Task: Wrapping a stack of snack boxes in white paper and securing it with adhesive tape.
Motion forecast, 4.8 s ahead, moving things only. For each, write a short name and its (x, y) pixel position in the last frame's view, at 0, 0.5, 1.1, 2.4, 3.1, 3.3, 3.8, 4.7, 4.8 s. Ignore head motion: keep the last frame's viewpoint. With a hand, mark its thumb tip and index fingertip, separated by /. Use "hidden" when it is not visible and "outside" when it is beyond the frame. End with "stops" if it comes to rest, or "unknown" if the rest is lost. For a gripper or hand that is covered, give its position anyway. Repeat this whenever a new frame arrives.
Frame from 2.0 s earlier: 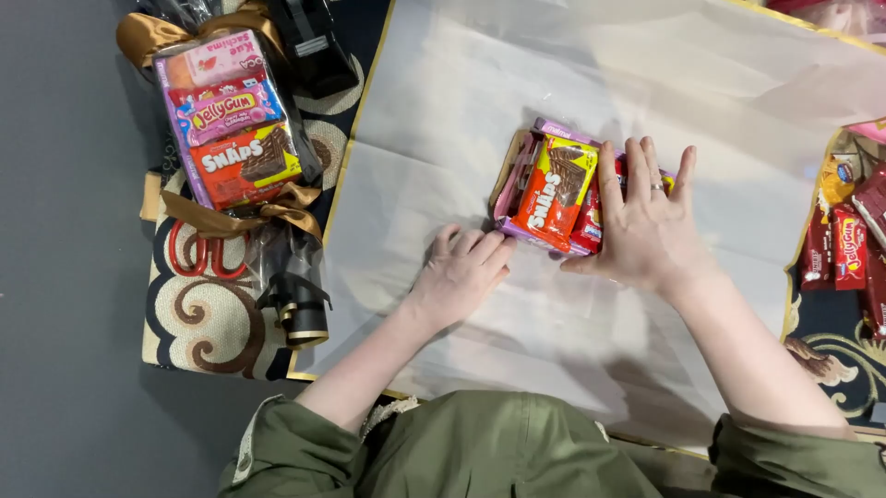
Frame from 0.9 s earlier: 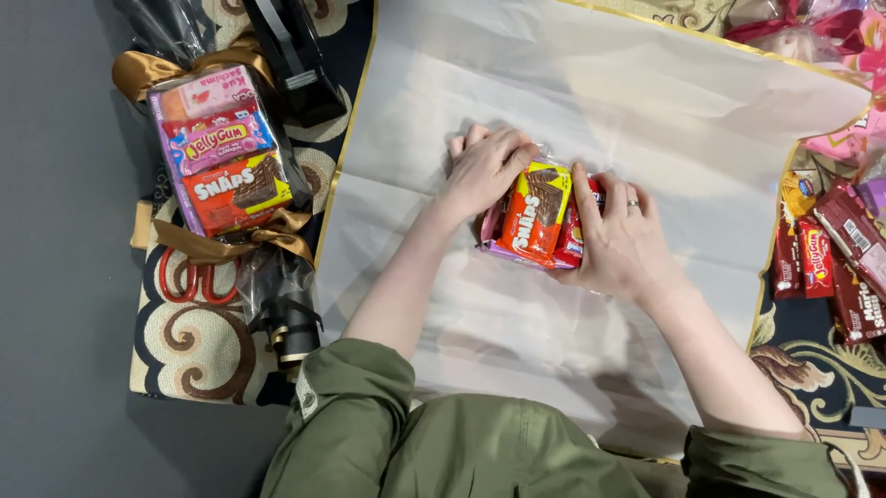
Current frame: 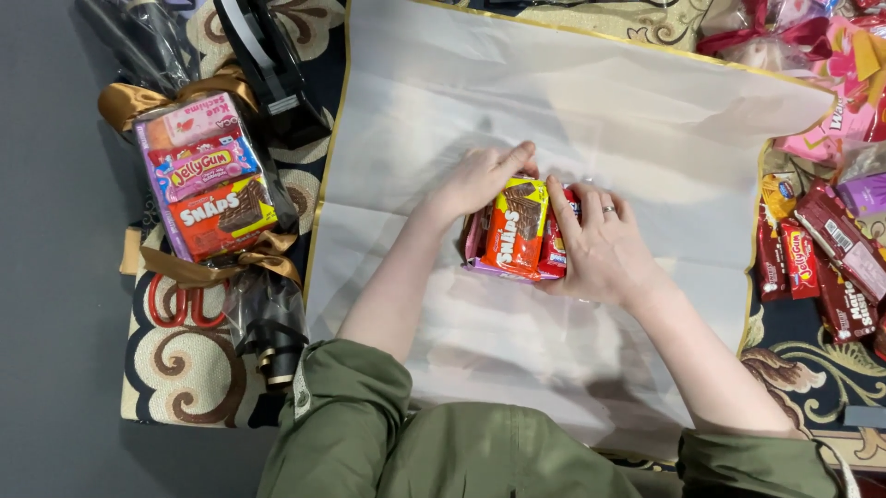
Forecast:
white wrapping paper with gold border: (547, 232) (547, 232) (547, 232) (537, 211) (536, 205) stops
left hand: (532, 137)/(536, 179) (482, 158)/(489, 139) (523, 256)/(551, 183) (517, 399)/(517, 368) (449, 316)/(427, 266) (462, 324)/(445, 282) (467, 332)/(464, 281) (465, 333)/(467, 280) (454, 325)/(451, 273)
right hand: (541, 285)/(551, 176) (544, 286)/(554, 176) (518, 360)/(531, 305) (580, 326)/(597, 318) (557, 346)/(562, 305) (558, 348)/(558, 303) (564, 355)/(568, 299) (573, 376)/(562, 338) (578, 371)/(568, 335)

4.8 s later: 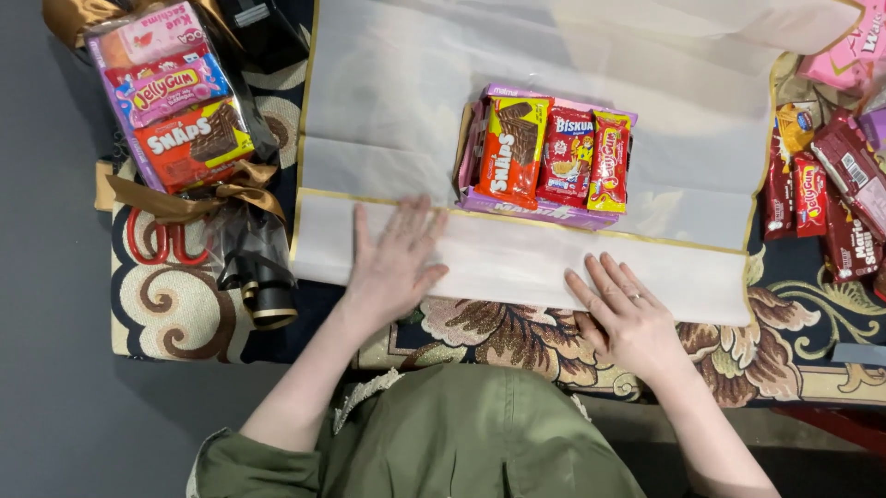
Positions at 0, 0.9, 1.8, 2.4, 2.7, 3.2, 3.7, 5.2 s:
white wrapping paper with gold border: (537, 133) (538, 118) (541, 115) (540, 108) stops
left hand: (449, 267)/(446, 213) (403, 215)/(373, 217) (452, 237)/(456, 221) (467, 205)/(467, 204) (489, 202)/(490, 204) (493, 199)/(496, 190) (497, 189)/(504, 184) (496, 191)/(492, 187)
right hand: (575, 313)/(567, 277) (612, 256)/(621, 249) (558, 267)/(563, 252) (584, 227)/(587, 220) (587, 226)/(592, 212) (588, 210)/(588, 206) (578, 208)/(578, 197) (532, 189)/(533, 194)

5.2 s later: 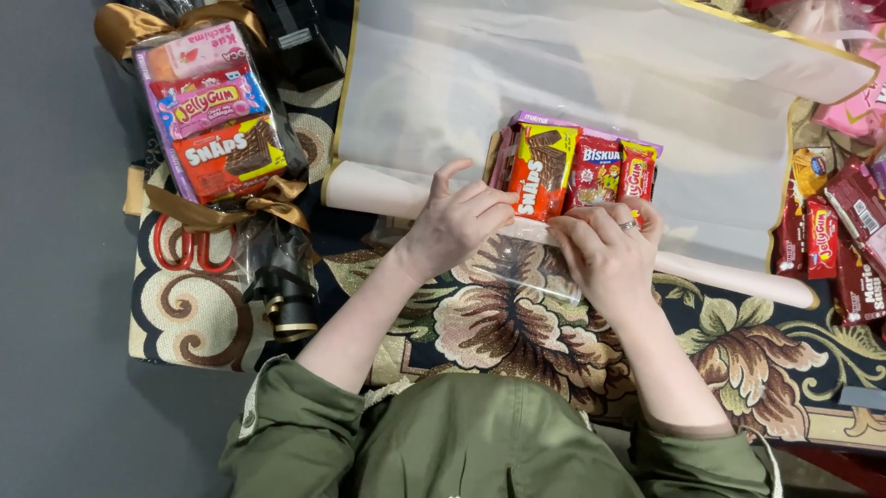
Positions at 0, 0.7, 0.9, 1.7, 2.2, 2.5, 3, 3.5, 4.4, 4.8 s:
piece of clear adhesive tape: hidden hidden hidden hidden (302, 52) (301, 56) (302, 54) (309, 65) (572, 186) (604, 190)
left hand: (516, 218)/(513, 214) (491, 240)/(462, 206) (467, 190)/(450, 177) (278, 30)/(269, 59) (294, 65)/(307, 71) (300, 63)/(312, 80) (299, 63)/(305, 92) (323, 73)/(324, 88) (532, 216)/(562, 185) (530, 219)/(552, 164)
right hand: (553, 220)/(554, 224) (553, 219)/(558, 223) (554, 219)/(557, 222) (555, 216)/(557, 223) (557, 217)/(555, 222) (556, 217)/(556, 222) (554, 218)/(556, 223) (555, 220)/(556, 223) (580, 191)/(580, 174) (613, 189)/(615, 190)

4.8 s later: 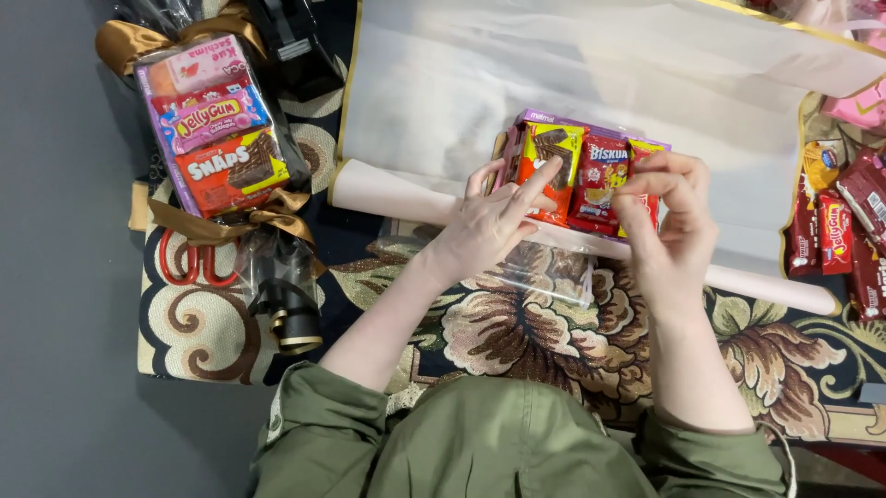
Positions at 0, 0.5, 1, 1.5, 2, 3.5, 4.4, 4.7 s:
piece of clear adhesive tape: (609, 192) (549, 229) (548, 220) (557, 220) (561, 222) hidden hidden hidden
left hand: (534, 223)/(555, 168) (533, 222)/(558, 163) (532, 223)/(555, 171) (540, 223)/(569, 185) (541, 225)/(575, 187) (594, 243)/(641, 223) (595, 248)/(642, 219) (577, 245)/(571, 225)
right hand: (618, 192)/(621, 192) (553, 235)/(560, 232) (553, 219)/(568, 217) (555, 221)/(584, 200) (582, 217)/(579, 209) (626, 257)/(641, 242) (644, 279)/(656, 274) (645, 279)/(658, 262)

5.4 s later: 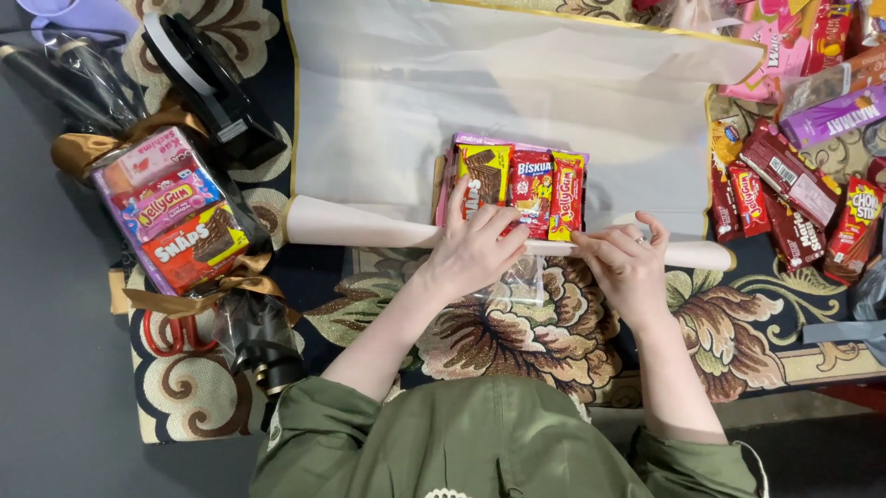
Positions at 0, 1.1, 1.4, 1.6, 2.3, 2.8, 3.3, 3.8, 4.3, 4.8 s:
piece of clear adhesive tape: hidden hidden hidden hidden hidden (226, 117) (243, 145) (377, 143) (572, 222) (578, 222)
left hand: (531, 241)/(519, 233) (473, 237)/(461, 234) (499, 235)/(492, 233) (475, 229)/(472, 224) (213, 124)/(230, 132) (221, 118)/(231, 143) (253, 155)/(256, 157) (383, 159)/(382, 161) (552, 238)/(574, 221) (552, 239)/(579, 214)
right hand: (573, 246)/(572, 237) (575, 244)/(579, 243) (575, 247)/(581, 243) (578, 243)/(585, 242) (582, 239)/(591, 243) (581, 240)/(592, 241) (583, 239)/(587, 242) (582, 241)/(587, 242) (575, 251)/(584, 234) (584, 217)/(591, 218)

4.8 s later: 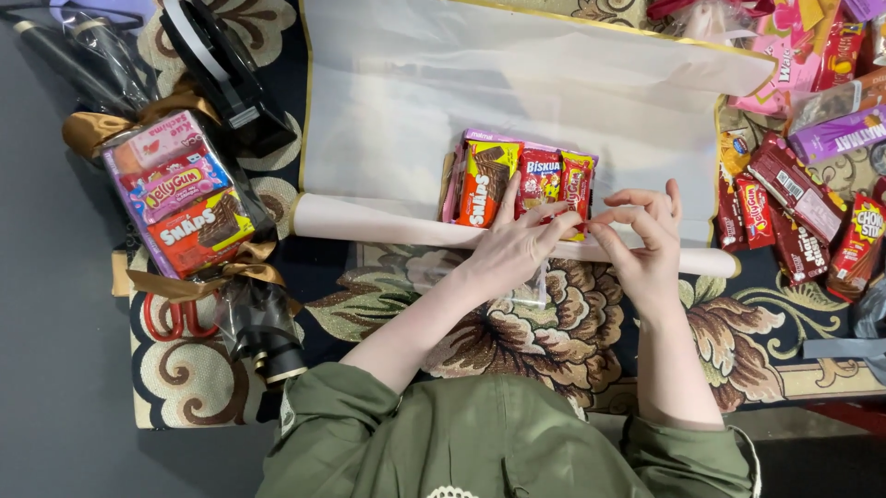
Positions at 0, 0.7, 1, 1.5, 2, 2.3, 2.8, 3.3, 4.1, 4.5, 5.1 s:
white wrapping paper with gold border: (515, 136) (514, 135) (512, 134) (511, 135) (512, 134) (513, 134) (515, 135) (513, 143) (506, 157) (494, 178) (635, 150)
stack of snack boxes and packets: (521, 188) (521, 188) (521, 188) (521, 188) (521, 188) (521, 188) (521, 187) (518, 194) (521, 204) (526, 216) (544, 136)
piece of clear adhesive tape: (583, 225) (568, 243) (570, 238) (571, 234) (565, 241) (566, 240) hidden hidden hidden hidden hidden
left hand: (556, 242)/(584, 218) (547, 239)/(581, 188) (548, 239)/(580, 185) (543, 237)/(586, 190) (547, 237)/(586, 196) (547, 237)/(589, 194) (542, 239)/(591, 203) (538, 250)/(563, 228) (533, 309)/(539, 293) (518, 294)/(483, 254) (512, 158)/(491, 106)
right hand: (589, 221)/(597, 222) (570, 258)/(578, 254) (569, 247)/(577, 248) (569, 239)/(580, 239) (568, 245)/(568, 243) (567, 244)/(574, 241) (574, 148)/(563, 130) (519, 143)/(505, 149) (574, 95)/(594, 95) (592, 198)/(569, 199) (653, 236)/(630, 197)

